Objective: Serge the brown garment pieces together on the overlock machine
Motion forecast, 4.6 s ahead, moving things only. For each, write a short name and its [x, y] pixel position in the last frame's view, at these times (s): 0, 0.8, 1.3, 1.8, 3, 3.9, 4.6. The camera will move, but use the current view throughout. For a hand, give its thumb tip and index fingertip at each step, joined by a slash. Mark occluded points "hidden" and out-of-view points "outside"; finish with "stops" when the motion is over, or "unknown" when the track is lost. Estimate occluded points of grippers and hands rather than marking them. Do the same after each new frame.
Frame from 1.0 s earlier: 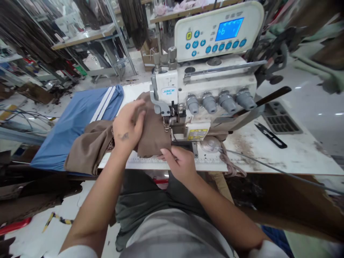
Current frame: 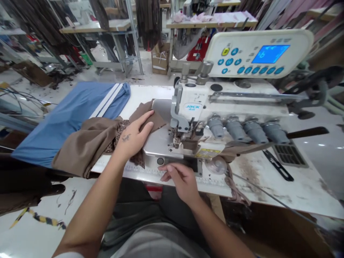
brown garment with leopard-print panel: [105, 140] [142, 184] [124, 245] [120, 212] [143, 176] [150, 169] [150, 171]
left hand: [152, 124]/[154, 114] [165, 203]/[167, 186] [64, 230]/[72, 205] [120, 162]/[127, 161] [151, 150]/[154, 146] [135, 145]/[135, 135] [135, 143]/[134, 133]

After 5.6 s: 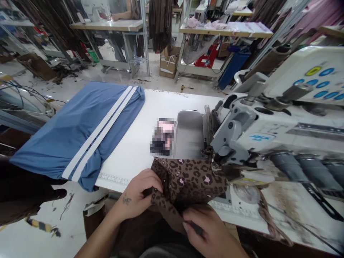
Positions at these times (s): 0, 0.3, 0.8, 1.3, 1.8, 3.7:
brown garment with leopard-print panel: [175, 197] [174, 201] [175, 200] [174, 199] [174, 200] [182, 196]
left hand: [161, 193]/[163, 196] [160, 189]/[163, 192] [160, 188]/[161, 193] [160, 189]/[162, 193] [160, 188]/[161, 193] [174, 150]/[173, 145]
right hand: [187, 220]/[186, 229] [185, 220]/[185, 228] [186, 219]/[186, 228] [186, 219]/[187, 228] [186, 219]/[187, 227] [204, 217]/[206, 232]

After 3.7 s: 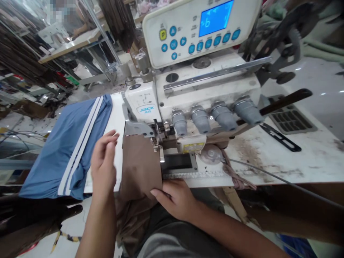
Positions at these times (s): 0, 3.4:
brown garment with leopard-print panel: [139, 179] [104, 151]
right hand: [154, 190]/[167, 202] [153, 201]/[159, 214]

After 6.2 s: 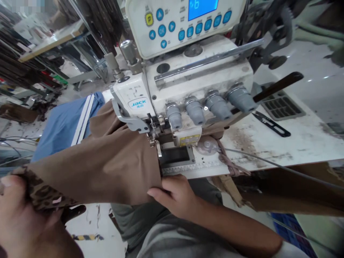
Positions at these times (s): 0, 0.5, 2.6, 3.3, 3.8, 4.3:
brown garment with leopard-print panel: [105, 165] [122, 154] hidden [118, 153] [150, 206] outside
right hand: [150, 189]/[168, 199] [149, 212]/[158, 209] [159, 165]/[148, 165] [157, 166]/[157, 164] unknown

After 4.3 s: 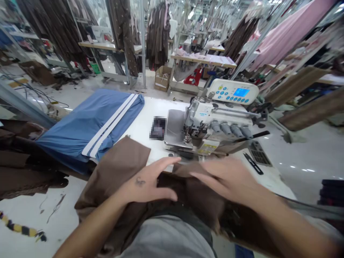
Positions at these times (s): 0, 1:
brown garment with leopard-print panel: [150, 193] [172, 159]
left hand: [173, 188]/[176, 166] [172, 140]/[176, 141]

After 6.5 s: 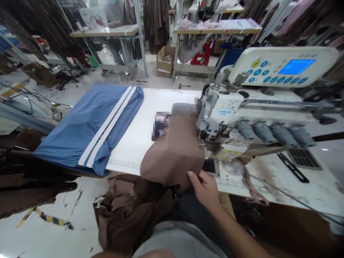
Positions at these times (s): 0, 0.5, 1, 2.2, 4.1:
brown garment with leopard-print panel: [159, 176] [162, 168] [161, 167] [163, 175] [161, 151]
right hand: [188, 169]/[189, 180] [187, 170]/[188, 177] [188, 170]/[189, 180] [193, 185]/[196, 197] [201, 169]/[196, 171]

